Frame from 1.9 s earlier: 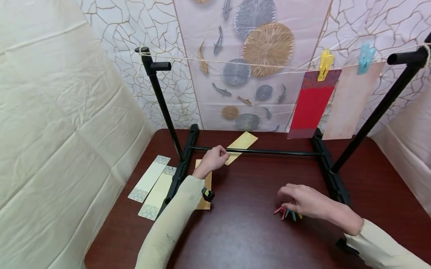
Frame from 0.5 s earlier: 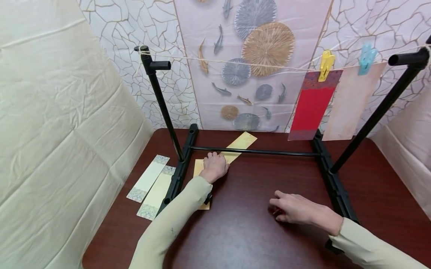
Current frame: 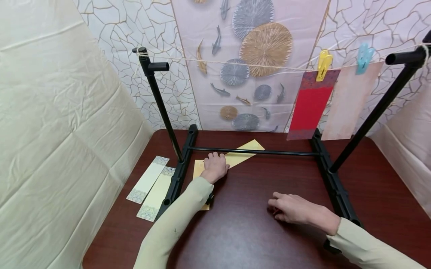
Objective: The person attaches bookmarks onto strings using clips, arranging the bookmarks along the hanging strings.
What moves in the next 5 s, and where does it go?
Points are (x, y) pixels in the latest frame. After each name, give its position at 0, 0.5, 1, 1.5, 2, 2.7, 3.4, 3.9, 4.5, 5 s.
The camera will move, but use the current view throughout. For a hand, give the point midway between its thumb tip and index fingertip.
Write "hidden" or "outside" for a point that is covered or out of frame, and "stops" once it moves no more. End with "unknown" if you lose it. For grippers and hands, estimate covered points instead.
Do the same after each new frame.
mottled yellow bookmark: (242, 153) (243, 156) (244, 162) (246, 163) (245, 167) (249, 172) (261, 169) (266, 158) (268, 144) (262, 130)
red clothespin: (275, 211) (275, 205) (275, 199) (275, 192) (276, 186) (281, 169) (294, 146) (305, 131) (313, 105) (319, 80)
left hand: (229, 163) (231, 163) (231, 166) (231, 166) (232, 169) (236, 170) (242, 167) (242, 160) (242, 153) (242, 148)
right hand: (277, 213) (275, 207) (274, 198) (271, 187) (269, 186) (278, 170) (291, 152) (301, 138) (308, 110) (317, 82)

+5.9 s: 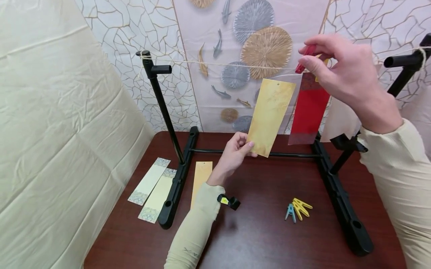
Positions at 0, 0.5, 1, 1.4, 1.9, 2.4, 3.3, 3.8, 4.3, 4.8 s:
mottled yellow bookmark: (269, 118) (279, 117) (279, 114) (278, 112) (277, 113) (279, 117) (274, 112) stops
red clothespin: (305, 60) (300, 60) (293, 64) (288, 69) (286, 73) stops
left hand: (257, 142) (265, 141) (267, 139) (266, 137) (268, 138) (269, 140) (250, 141) (229, 143) (213, 148) (210, 155)
right hand: (305, 56) (299, 54) (296, 56) (289, 62) (286, 66) (280, 71) (292, 90) (281, 133) (282, 159) (286, 179)

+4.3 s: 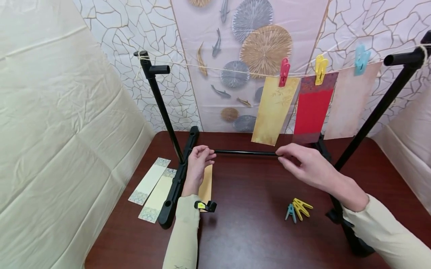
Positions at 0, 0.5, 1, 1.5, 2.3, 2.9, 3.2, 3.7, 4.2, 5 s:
light blue clothespin: (291, 212) (291, 212) (291, 212) (291, 212) (288, 215) (285, 215) (281, 211) (278, 206) (282, 203) (278, 200)
left hand: (212, 148) (210, 155) (209, 163) (212, 167) (213, 171) (212, 178) (211, 179) (211, 180) (211, 179) (212, 183)
right hand: (281, 159) (286, 179) (289, 197) (290, 211) (287, 216) (286, 213) (285, 208) (283, 204) (284, 202) (284, 200)

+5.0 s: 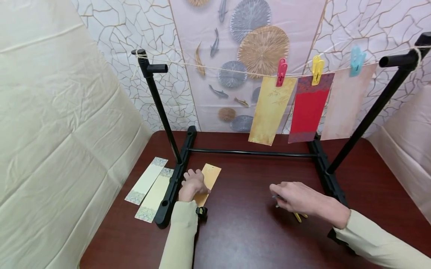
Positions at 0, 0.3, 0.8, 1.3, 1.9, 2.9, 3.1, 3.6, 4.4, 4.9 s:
orange bookmark: (205, 185) (208, 186) (212, 193) (213, 193) (215, 191) (232, 181) (233, 180) (237, 176) (233, 172) (235, 165)
light blue clothespin: (275, 200) (272, 199) (265, 198) (264, 196) (265, 188) (274, 168) (272, 167) (273, 160) (276, 145) (274, 139)
left hand: (210, 183) (212, 184) (221, 189) (219, 194) (220, 186) (236, 172) (237, 170) (241, 167) (237, 164) (238, 159)
right hand: (281, 199) (277, 198) (270, 198) (268, 197) (263, 186) (276, 163) (275, 161) (276, 156) (279, 148) (275, 137)

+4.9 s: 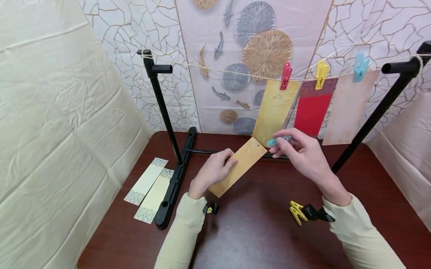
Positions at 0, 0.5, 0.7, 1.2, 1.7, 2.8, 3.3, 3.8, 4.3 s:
orange bookmark: (237, 167) (234, 157) (235, 150) (237, 138) (239, 125) (242, 116) (240, 116) (241, 115) (244, 117)
light blue clothespin: (277, 141) (278, 126) (277, 121) (281, 106) (280, 90) (265, 72) (261, 71) (258, 78) (257, 79)
left hand: (239, 161) (236, 150) (236, 144) (237, 133) (239, 121) (241, 112) stops
right hand: (278, 140) (281, 131) (280, 127) (283, 114) (283, 92) (266, 69) (262, 66) (257, 74) (254, 77)

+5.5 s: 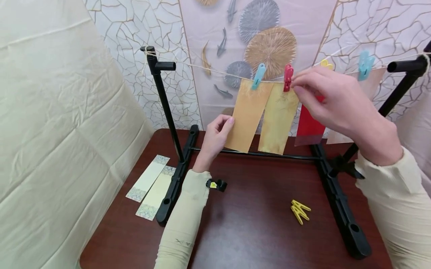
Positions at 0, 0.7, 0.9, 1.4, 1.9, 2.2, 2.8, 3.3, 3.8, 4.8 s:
left hand: (238, 120) (225, 126) (223, 129) (215, 135) (211, 142) (204, 143) (186, 148) (171, 153) (162, 162) (152, 171)
right hand: (294, 92) (295, 130) (292, 139) (292, 156) (294, 165) (297, 172) (299, 195) (298, 208) (298, 214) (298, 214)

